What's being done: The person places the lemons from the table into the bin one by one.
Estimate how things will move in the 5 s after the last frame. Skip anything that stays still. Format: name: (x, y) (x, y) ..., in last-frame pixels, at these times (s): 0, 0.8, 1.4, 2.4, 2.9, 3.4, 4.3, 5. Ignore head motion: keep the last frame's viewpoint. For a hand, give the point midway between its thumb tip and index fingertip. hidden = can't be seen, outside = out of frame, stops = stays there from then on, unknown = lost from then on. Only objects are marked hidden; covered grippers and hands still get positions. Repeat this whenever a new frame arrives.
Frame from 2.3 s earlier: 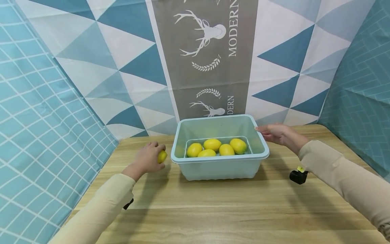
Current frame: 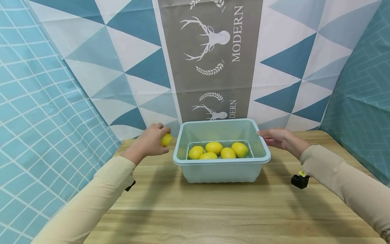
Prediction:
yellow lemon: (166, 140) (175, 133) (182, 130) (199, 122) (209, 124) (216, 131) (217, 147) (217, 147)
left hand: (164, 143) (174, 136) (180, 133) (197, 126) (208, 128) (215, 134) (190, 131) (172, 135)

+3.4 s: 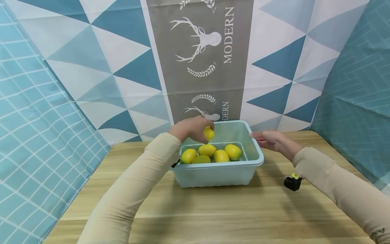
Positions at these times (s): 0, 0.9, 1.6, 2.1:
yellow lemon: (209, 134) (209, 150) stops
left hand: (207, 137) (182, 135) (163, 139) (152, 144)
right hand: (247, 136) (246, 136) (247, 136) (262, 135)

